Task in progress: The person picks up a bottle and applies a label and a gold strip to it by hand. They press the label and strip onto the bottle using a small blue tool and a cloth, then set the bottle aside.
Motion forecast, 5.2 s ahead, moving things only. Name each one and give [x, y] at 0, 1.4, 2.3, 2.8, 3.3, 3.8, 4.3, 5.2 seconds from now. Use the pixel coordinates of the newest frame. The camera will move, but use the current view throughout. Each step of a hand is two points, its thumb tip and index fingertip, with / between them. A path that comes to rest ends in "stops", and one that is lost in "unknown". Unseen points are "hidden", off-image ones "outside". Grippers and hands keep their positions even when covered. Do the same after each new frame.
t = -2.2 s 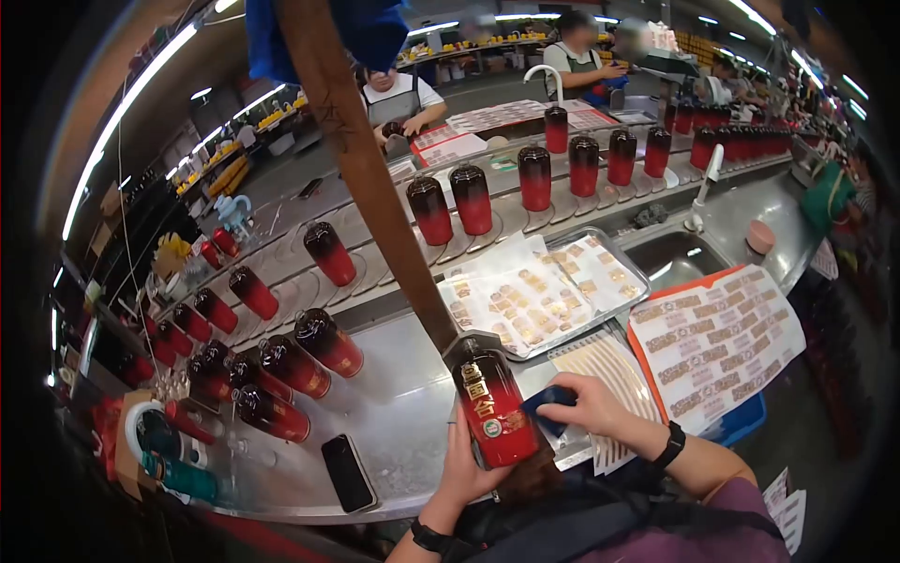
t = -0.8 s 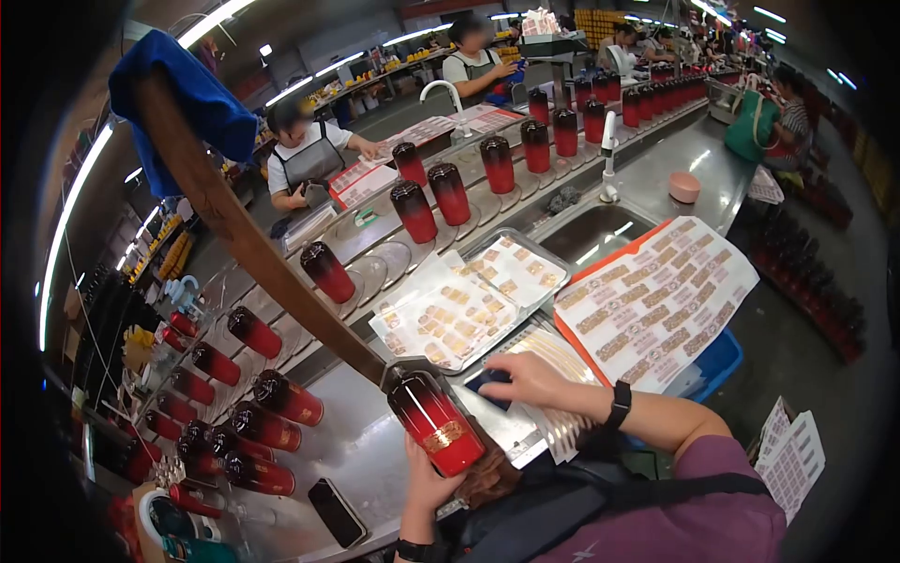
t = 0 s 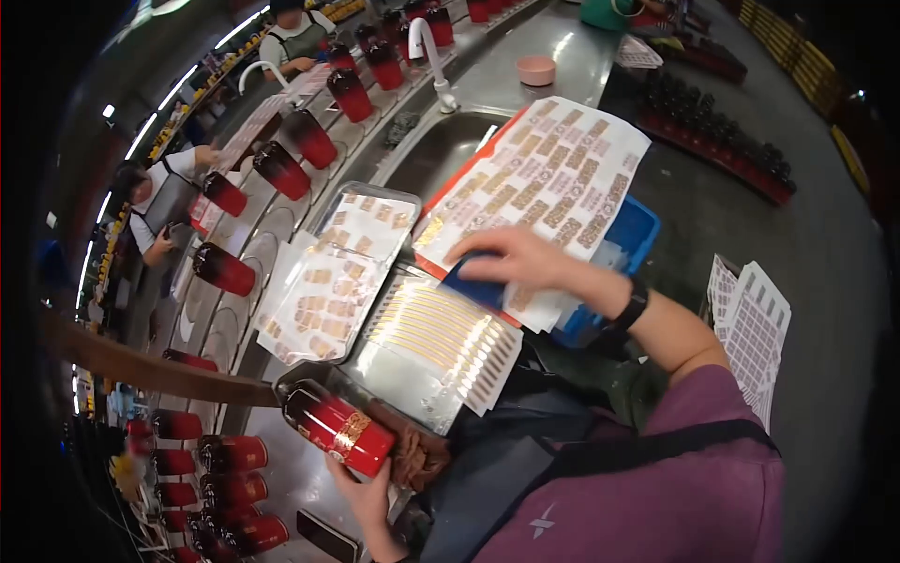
red and black bottle with gold lettering: [337, 426] [337, 420] [329, 434] [332, 432] [333, 433] [329, 439] [327, 442] [322, 450]
small blue squeegee: [475, 281] hidden [403, 443] [401, 437] [407, 444] [401, 453] [398, 456] [371, 452]
left hand: [386, 462]/[332, 439] [392, 446]/[336, 432] [372, 457]/[323, 437] [363, 461]/[331, 436] [364, 466]/[330, 449] [361, 468]/[352, 472] [357, 472]/[347, 470] [361, 473]/[343, 476]
right hand: [466, 273]/[454, 262] [447, 356]/[445, 353] [370, 437]/[370, 429] [366, 436]/[359, 418] [371, 446]/[355, 411] [371, 452]/[365, 428] [371, 455]/[362, 430] [361, 457]/[347, 455]

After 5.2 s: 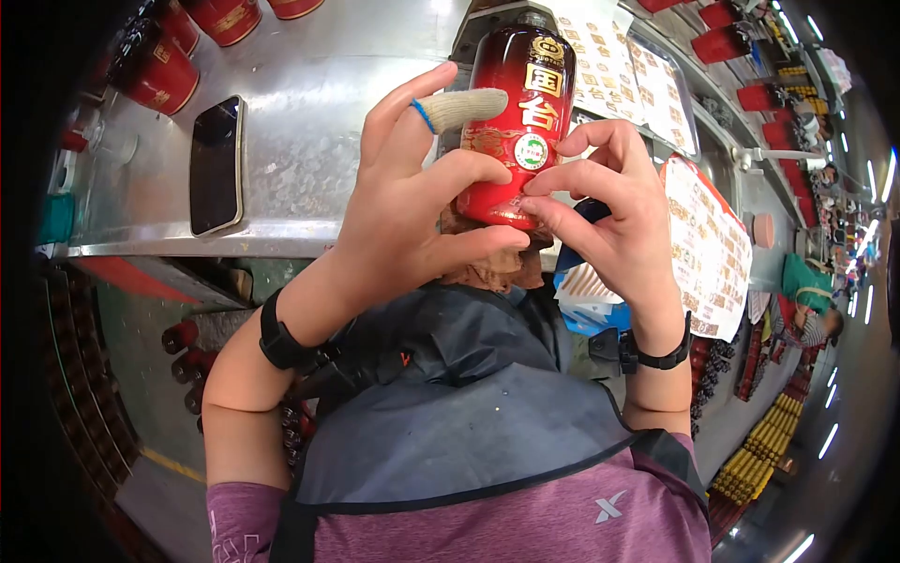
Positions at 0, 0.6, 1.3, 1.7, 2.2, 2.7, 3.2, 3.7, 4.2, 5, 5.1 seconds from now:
small blue squeegee: [581, 232] [588, 235] [581, 234] [580, 230] [575, 260] stops
left hand: [503, 214]/[490, 183] [502, 210]/[508, 200] [487, 203]/[480, 200] [480, 192]/[484, 179] [485, 184]/[479, 169] [493, 175]/[458, 111] [496, 173]/[461, 109] [497, 191]/[457, 113] unknown
right hand: [534, 203]/[538, 181] [543, 207]/[549, 187] [543, 205]/[551, 196] [542, 199]/[547, 180] [538, 195]/[556, 139] [537, 193]/[550, 137] [535, 196]/[552, 140] [538, 197]/[552, 140] [540, 197]/[551, 142] [548, 190]/[550, 146] [548, 193]/[549, 149]

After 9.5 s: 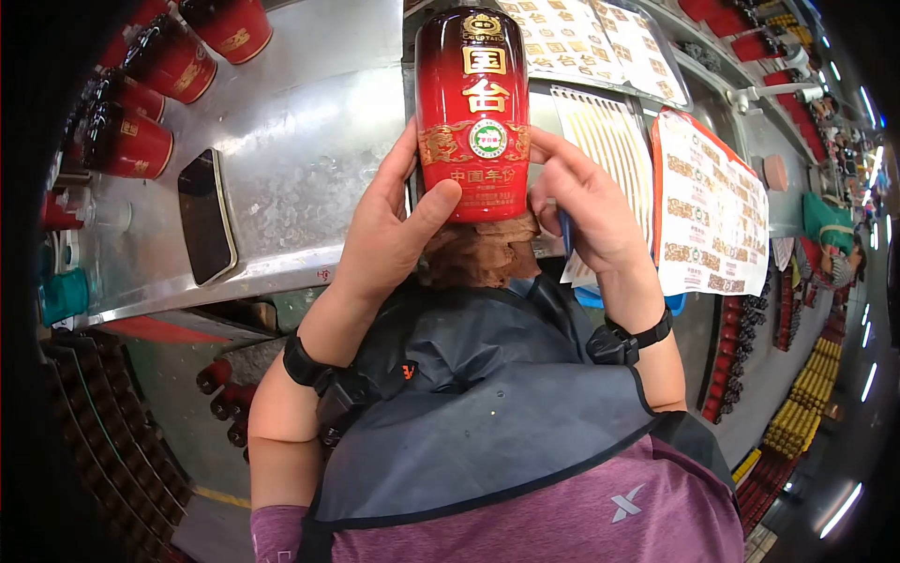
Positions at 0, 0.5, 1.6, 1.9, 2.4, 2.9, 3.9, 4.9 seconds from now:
small blue squeegee: [565, 231] [553, 172] [497, 210] [484, 215] [491, 205] [487, 197] [577, 178] [534, 163]
left hand: [459, 182]/[429, 121] [466, 193]/[418, 120] [469, 214]/[418, 100] [469, 212]/[419, 100] [466, 203]/[422, 94] [467, 209]/[426, 97] [466, 220]/[413, 95] [466, 220]/[420, 96]
right hand: [532, 169]/[518, 133] [555, 179]/[553, 137] [535, 236]/[487, 202] [532, 237]/[482, 198] [537, 257]/[483, 217] [517, 261]/[470, 220] [570, 190]/[576, 160] [525, 196]/[511, 162]

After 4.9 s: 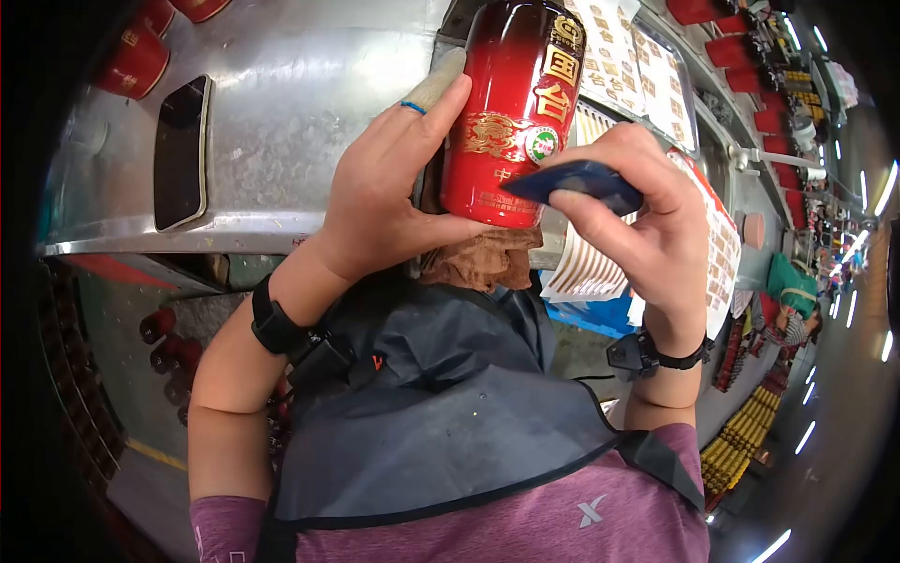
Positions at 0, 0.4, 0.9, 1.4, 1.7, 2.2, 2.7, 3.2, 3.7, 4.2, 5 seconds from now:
red and black bottle with gold lettering: [513, 114] [514, 110] [508, 113] [491, 105] [487, 102] [491, 98] [512, 104] stops
small blue squeegee: [577, 184] [564, 166] [589, 220] [651, 206] [617, 358] [602, 327] [603, 386] [708, 412] [695, 348] [618, 366] [578, 304]
thin gold strip: hidden hidden hidden hidden hidden [626, 286] [622, 329] [647, 390] [587, 314] [560, 335] [500, 234]
left hand: [474, 219]/[475, 77] [466, 212]/[467, 76] [477, 218]/[461, 74] [468, 206]/[458, 80] [463, 208]/[522, 181] [487, 220]/[541, 190] [502, 251]/[537, 197] [634, 376]/[721, 297] [457, 315]/[480, 303] [559, 349]/[558, 322] [450, 243]/[450, 223]
right hand: [556, 215]/[553, 176] [558, 182]/[546, 146] [582, 232]/[585, 199] [653, 202]/[656, 184] [626, 323]/[607, 331] [621, 288]/[620, 290] [618, 354]/[608, 353] [676, 417]/[673, 408] [661, 347]/[655, 340] [561, 365]/[576, 260] [538, 257]/[542, 251]

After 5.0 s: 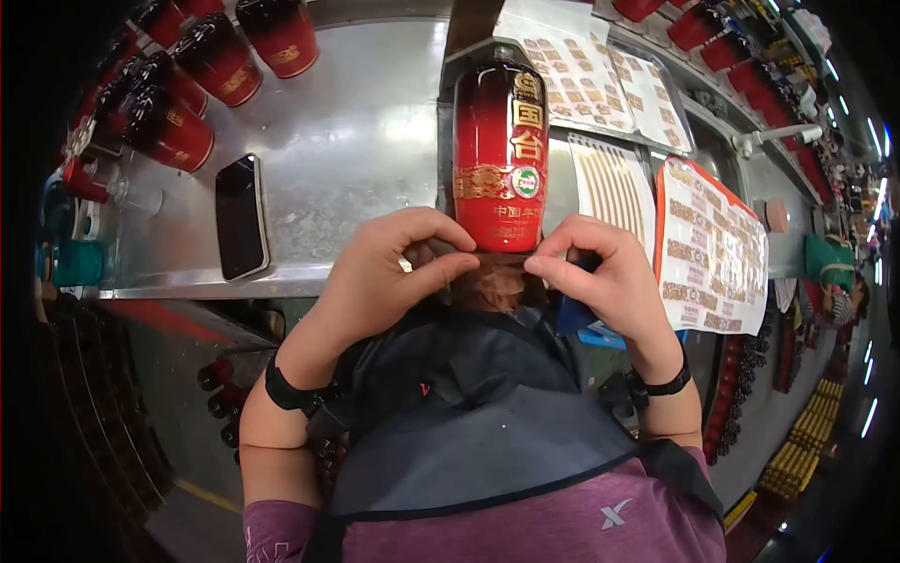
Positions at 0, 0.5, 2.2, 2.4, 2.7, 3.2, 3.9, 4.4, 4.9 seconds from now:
small blue squeegee: [577, 303] [575, 297] [571, 290] [571, 289] [568, 290] [562, 290] [563, 280] stops
thin gold strip: [502, 255] [506, 245] [505, 243] [505, 242] [505, 242] [491, 241] [499, 240] [502, 238] [511, 236]
left hand: [464, 267]/[462, 252] [466, 243]/[458, 244] [468, 246]/[456, 244] [466, 244]/[455, 243] [468, 243]/[454, 245] [442, 233]/[434, 222] [484, 256]/[440, 161] [481, 247]/[444, 164] [464, 240]/[428, 160]
right hand: [535, 269]/[540, 265] [536, 249]/[542, 251] [530, 243]/[537, 247] [530, 241]/[537, 248] [529, 242]/[539, 250] [527, 242]/[541, 250] [539, 240]/[541, 241] stops

